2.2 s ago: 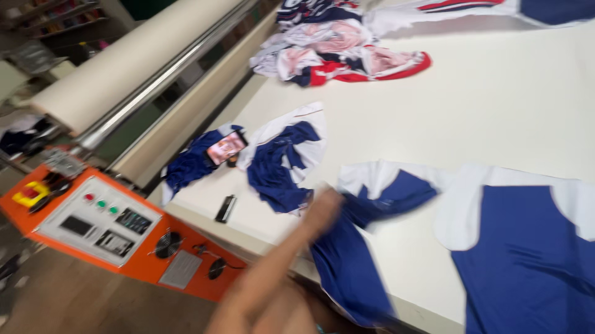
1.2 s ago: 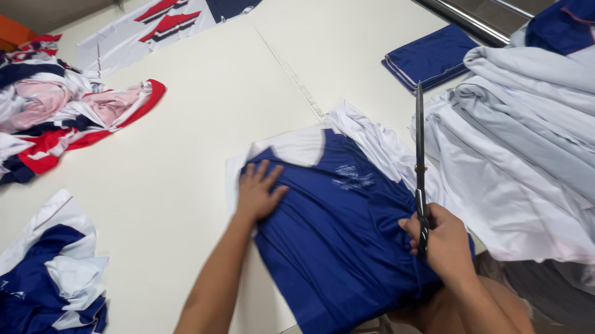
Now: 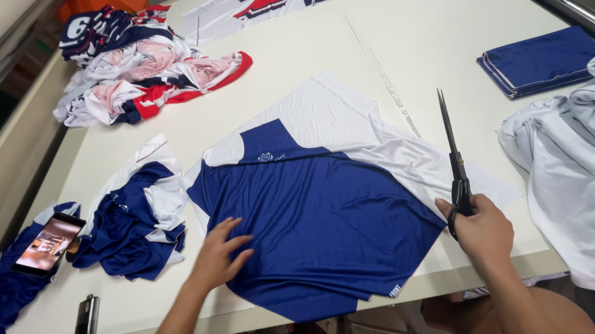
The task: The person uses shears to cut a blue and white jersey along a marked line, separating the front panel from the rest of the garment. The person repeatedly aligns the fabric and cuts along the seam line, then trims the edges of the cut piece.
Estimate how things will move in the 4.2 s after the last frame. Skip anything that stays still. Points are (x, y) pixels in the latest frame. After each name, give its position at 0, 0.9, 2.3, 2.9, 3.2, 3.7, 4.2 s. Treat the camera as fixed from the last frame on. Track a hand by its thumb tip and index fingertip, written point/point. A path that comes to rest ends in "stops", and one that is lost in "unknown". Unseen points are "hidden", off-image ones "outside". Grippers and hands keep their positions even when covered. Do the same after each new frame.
black-handled tailor's shears: (457, 169) (450, 189) hidden (415, 275) outside (368, 324) (367, 322)
blue jersey front panel with white margins: (316, 204) (339, 170) (344, 182) (324, 195) (324, 189) stops
left hand: (252, 254)/(252, 237) (377, 99)/(372, 81) (279, 259)/(247, 237) (293, 304)/(289, 269) (294, 303)/(291, 274) stops
right hand: (436, 204)/(460, 217) (439, 224)/(456, 227) unknown

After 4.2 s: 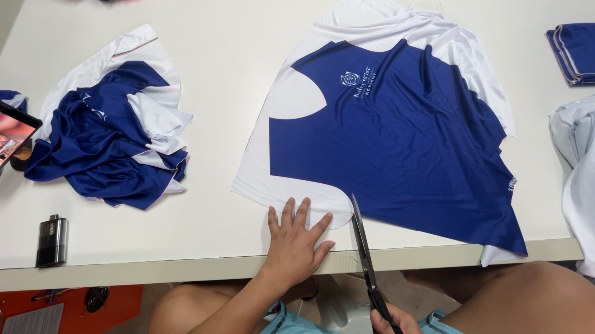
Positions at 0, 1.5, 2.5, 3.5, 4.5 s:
black-handled tailor's shears: (367, 267) (394, 261) (408, 231) (405, 210) (374, 200)
blue jersey front panel with white margins: (388, 132) (388, 127) (388, 125) (395, 122) (390, 121)
right hand: (373, 310)/(374, 320) (418, 302)/(418, 307) (432, 256)/(450, 261) (429, 233)/(451, 225) (398, 221)/(419, 216)

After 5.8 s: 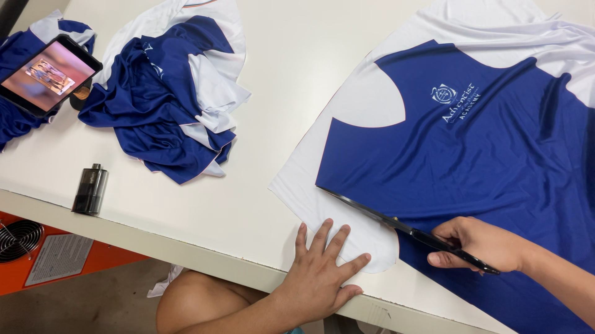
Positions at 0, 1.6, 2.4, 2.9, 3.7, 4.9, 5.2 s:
black-handled tailor's shears: (404, 228) hidden (435, 316) (420, 296) (420, 296) (418, 286) (417, 281)
blue jersey front panel with white margins: (474, 153) (525, 178) (540, 167) (539, 163) (536, 160) stops
left hand: (362, 293)/(367, 259) (394, 297)/(391, 278) (380, 259)/(384, 233) (370, 260)/(381, 237) (370, 266)/(378, 241) stops
right hand: (425, 259)/(455, 261) (506, 291)/(518, 293) outside outside outside (419, 319)/outside (412, 310)/(416, 333)

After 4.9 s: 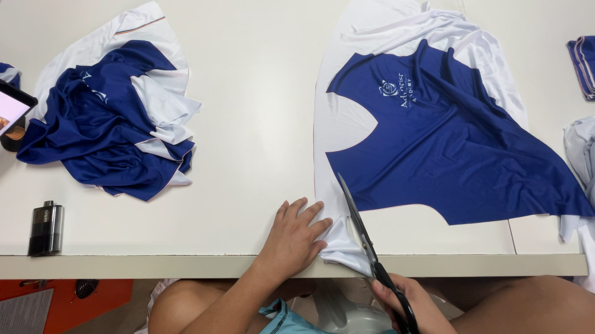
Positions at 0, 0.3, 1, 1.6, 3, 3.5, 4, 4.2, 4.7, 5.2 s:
black-handled tailor's shears: (370, 253) (368, 250) (369, 250) (360, 228) (361, 221) (382, 241) (462, 176) (482, 186) (461, 203) (455, 201)
blue jersey front panel with white margins: (432, 130) (433, 129) (434, 129) (433, 129) (439, 127) (431, 133) (439, 145) (442, 149) (380, 82) (358, 107)
left hand: (324, 245)/(329, 220) (323, 244)/(329, 220) (323, 245)/(329, 221) (322, 245)/(329, 221) (325, 244)/(331, 221) (305, 202)/(306, 192) unknown
right hand: (374, 281)/(382, 303) (367, 275)/(374, 295) (366, 282)/(378, 301) (361, 253)/(371, 275) (355, 244)/(368, 264) (408, 261)/(417, 270) (465, 222)/(471, 221) (465, 239)/(483, 231) (442, 242)/(458, 244) (443, 252)/(461, 249)

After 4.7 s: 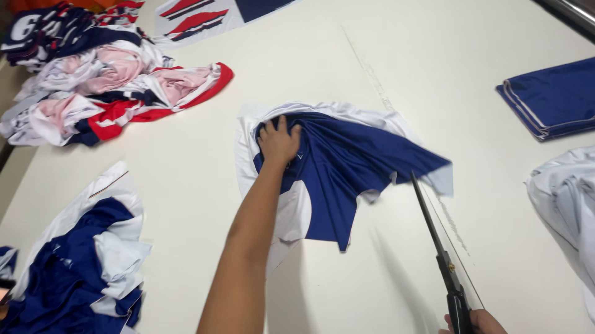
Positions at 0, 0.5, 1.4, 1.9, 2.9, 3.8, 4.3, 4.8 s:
black-handled tailor's shears: (447, 267) (415, 280) (344, 285) (358, 297) (362, 286) outside outside outside
blue jersey front panel with white margins: (325, 167) (299, 202) (288, 259) (309, 231) (315, 216) (279, 227) (283, 229) (286, 227)
left hand: (301, 131)/(285, 117) (246, 242)/(218, 222) outside (219, 243)/(213, 221) (195, 217)/(180, 201) outside/(288, 332) outside outside
right hand: (440, 319)/(459, 317) outside (345, 330)/(379, 324) outside (366, 333)/(399, 320) outside outside outside

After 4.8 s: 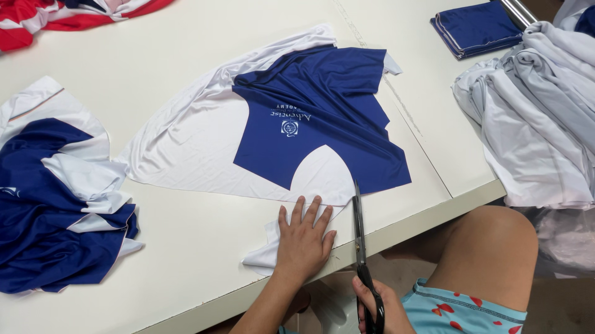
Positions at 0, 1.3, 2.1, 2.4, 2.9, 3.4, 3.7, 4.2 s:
black-handled tailor's shears: (361, 252) (377, 245) (385, 241) (385, 224) (387, 221) (384, 205) (386, 202) (392, 198)
right hand: (355, 276)/(359, 302) (380, 266)/(390, 293) (392, 266)/(403, 284) (393, 245)/(398, 263) (394, 247)/(402, 262) (399, 225)/(409, 244) (398, 222)/(405, 238) (406, 217)/(419, 231)

